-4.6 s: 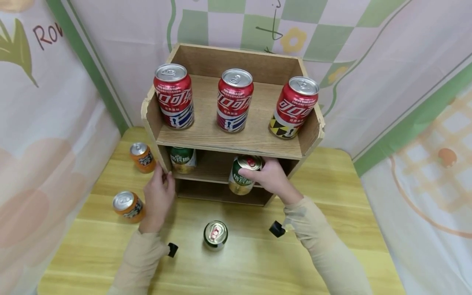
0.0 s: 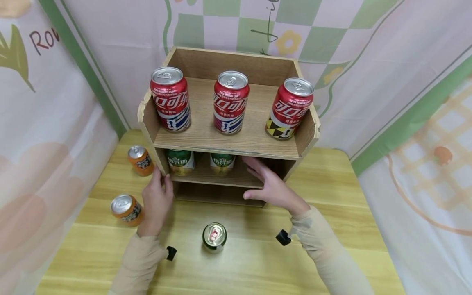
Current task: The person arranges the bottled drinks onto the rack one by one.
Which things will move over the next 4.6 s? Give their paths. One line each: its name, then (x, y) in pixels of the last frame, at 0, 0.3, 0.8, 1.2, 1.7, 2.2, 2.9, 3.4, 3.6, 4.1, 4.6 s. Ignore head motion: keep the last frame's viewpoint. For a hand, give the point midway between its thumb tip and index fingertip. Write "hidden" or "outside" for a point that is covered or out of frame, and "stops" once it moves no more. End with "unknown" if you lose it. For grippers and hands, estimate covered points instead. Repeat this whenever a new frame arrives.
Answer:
green and gold can: (215, 237) (215, 237) (215, 237) (215, 237) (215, 237) (215, 237) (214, 236) (214, 236) (214, 236) (216, 235) (224, 224)
right hand: (254, 173) (258, 184) (256, 207) (252, 220) (241, 230) (229, 237) (220, 237) (219, 236) (219, 237) (221, 232) (229, 216)

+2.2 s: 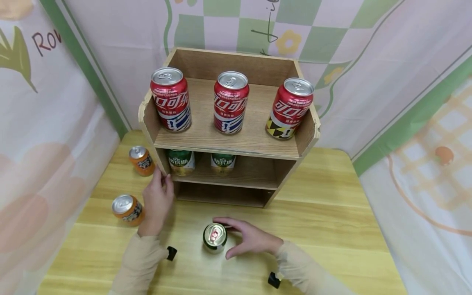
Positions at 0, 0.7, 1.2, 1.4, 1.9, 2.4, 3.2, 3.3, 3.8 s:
green and gold can: (215, 237) (215, 236) (215, 236) (215, 236) (216, 235) (225, 224) (249, 192) (252, 188) (253, 178)
right hand: (230, 237) (221, 237) (220, 236) (219, 237) (221, 232) (230, 216) (259, 180) (262, 176) (265, 166)

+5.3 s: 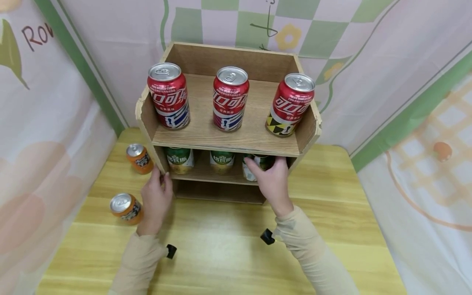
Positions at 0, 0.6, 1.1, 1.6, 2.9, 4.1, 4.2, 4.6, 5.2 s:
right hand: (264, 148) (268, 148) (262, 151) (266, 156) (273, 160) (294, 178) (299, 178) (307, 180) (294, 183)

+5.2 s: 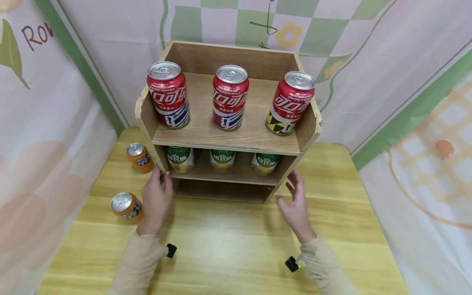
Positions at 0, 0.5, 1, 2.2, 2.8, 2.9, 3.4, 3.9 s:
left hand: (176, 170) (176, 171) (176, 171) (176, 173) (153, 178) (151, 180) (133, 190) (135, 204)
right hand: (295, 182) (282, 182) stops

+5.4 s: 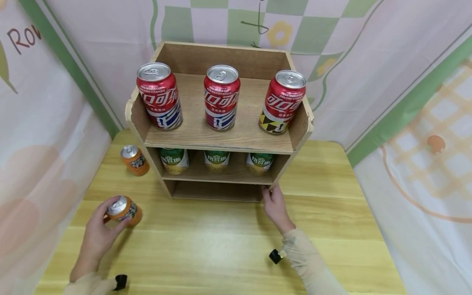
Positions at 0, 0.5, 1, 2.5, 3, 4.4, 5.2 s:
small orange soda can: (125, 211) (123, 210) (134, 206) (210, 198) (221, 199) (242, 192) (247, 190)
left hand: (134, 209) (132, 205) (145, 204) (224, 197) (236, 200) (255, 185) (258, 179)

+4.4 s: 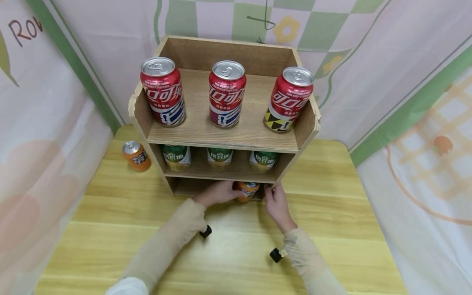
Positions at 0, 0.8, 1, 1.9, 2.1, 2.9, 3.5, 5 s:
left hand: (258, 184) (261, 178) (261, 177) (261, 177) (261, 176) (261, 177) (263, 178) (222, 199)

